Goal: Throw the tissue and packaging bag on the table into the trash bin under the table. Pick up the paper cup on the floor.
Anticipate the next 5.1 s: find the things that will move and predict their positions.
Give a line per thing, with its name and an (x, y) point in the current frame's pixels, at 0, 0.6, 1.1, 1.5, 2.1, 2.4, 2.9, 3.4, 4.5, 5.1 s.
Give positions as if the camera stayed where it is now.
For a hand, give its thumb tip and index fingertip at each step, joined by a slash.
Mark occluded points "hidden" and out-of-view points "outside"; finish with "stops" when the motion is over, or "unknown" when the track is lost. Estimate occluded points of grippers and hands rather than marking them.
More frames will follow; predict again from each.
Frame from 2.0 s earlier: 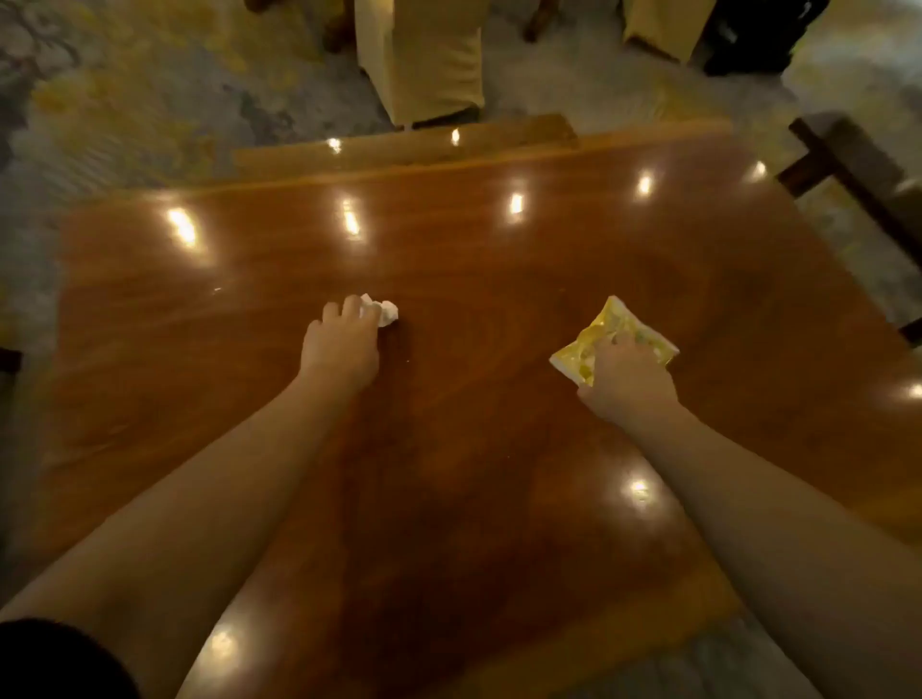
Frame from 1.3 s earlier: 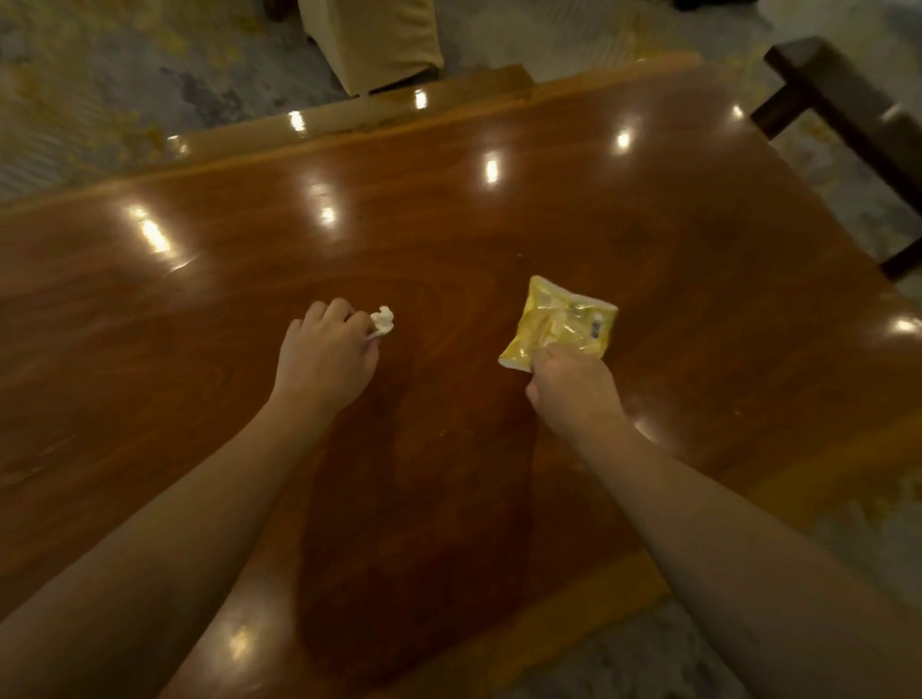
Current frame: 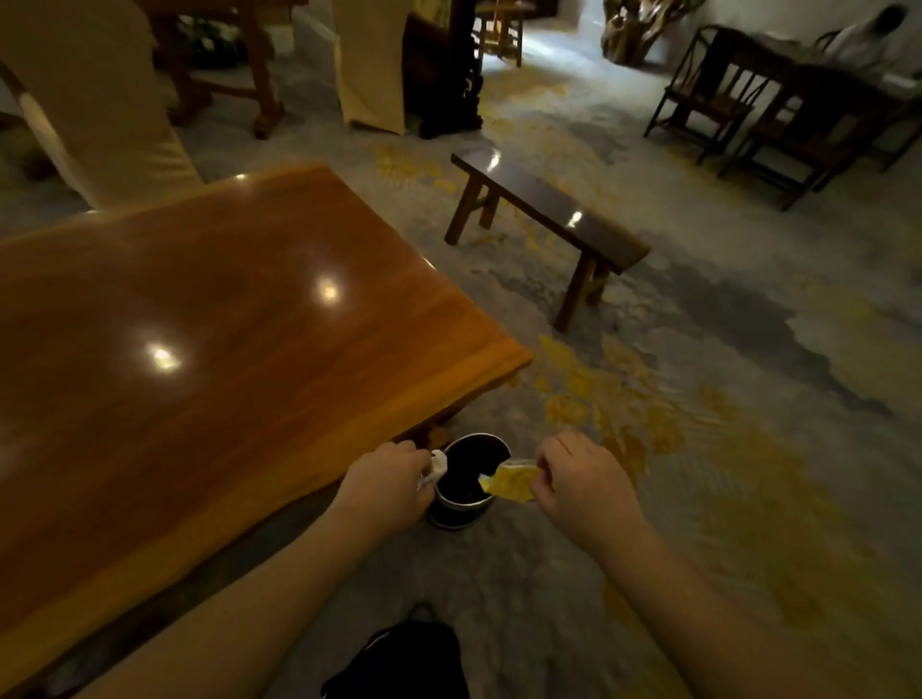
crumpled white tissue: (434, 467) (460, 471) (465, 462) (487, 443) hidden hidden hidden hidden hidden hidden
yellow packaging bag: (513, 480) (500, 495) (481, 479) (481, 482) (481, 482) (481, 482) (481, 482) (481, 482) hidden hidden
white paper cup with red logo: hidden hidden hidden hidden (411, 385) (411, 385) (411, 385) (411, 385) (423, 383) (441, 223)
left hand: (438, 475)/(430, 470) (463, 473)/(457, 478) (469, 472)/(461, 466) (491, 460)/(481, 460) (628, 299)/(615, 302) (605, 249)/(595, 253) (543, 244)/(536, 252) (487, 287)/(486, 294) (432, 369)/(415, 383) (451, 209)/(435, 220)
right hand: (544, 477)/(549, 474) (532, 467)/(535, 462) (508, 460)/(507, 457) (527, 450)/(526, 447) (655, 301)/(655, 303) (641, 244)/(641, 245) (565, 215)/(564, 219) (496, 252)/(497, 252) (454, 366)/(432, 361) (472, 227)/(466, 230)

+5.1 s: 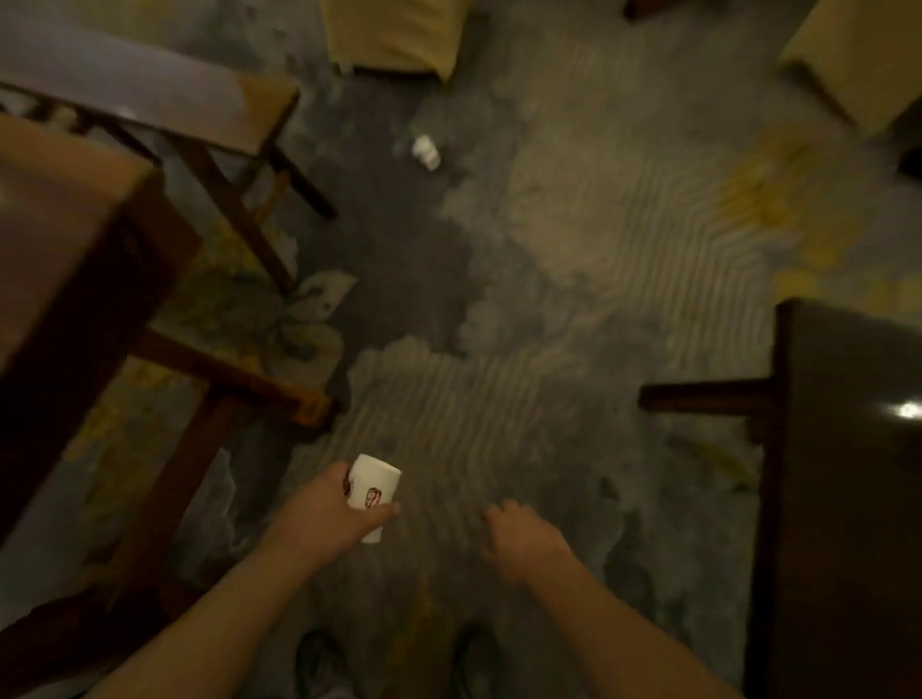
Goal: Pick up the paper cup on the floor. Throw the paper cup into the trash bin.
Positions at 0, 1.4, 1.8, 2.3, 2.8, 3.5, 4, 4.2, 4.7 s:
white paper cup with red logo: (372, 494) (365, 96) (396, 157) (399, 195) (361, 81) outside outside outside hidden
white paper cup with reddish pattern: (426, 151) (426, 151) (426, 151) (420, 161) (388, 47) outside (85, 367) outside outside
left hand: (398, 506)/(365, 478) (377, 73)/(356, 98) (404, 143)/(388, 157) (407, 179)/(390, 197) (372, 57)/(346, 80) outside outside outside unknown
right hand: (481, 544)/(489, 519) (416, 64)/(424, 71) (426, 144)/(433, 140) (412, 169)/(424, 156) (388, 59)/(386, 46) outside (245, 413)/outside outside outside

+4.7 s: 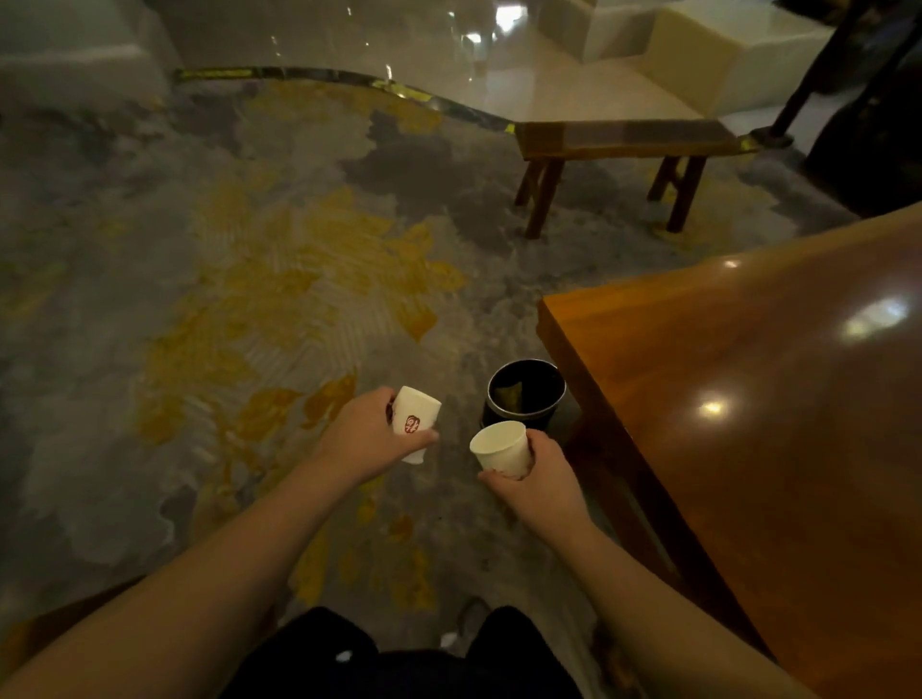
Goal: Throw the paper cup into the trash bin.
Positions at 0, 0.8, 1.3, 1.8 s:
white paper cup with red logo: (413, 421) (460, 272) (503, 335) (519, 360)
white paper cup with reddish pattern: (501, 451) (491, 300) (520, 355) (530, 369)
left hand: (440, 435)/(404, 419) (467, 277)/(464, 265) (510, 338)/(502, 333) (527, 357)/(514, 361)
right hand: (481, 470)/(516, 431) (473, 311)/(505, 313) (512, 350)/(532, 374) (529, 369)/(542, 394)

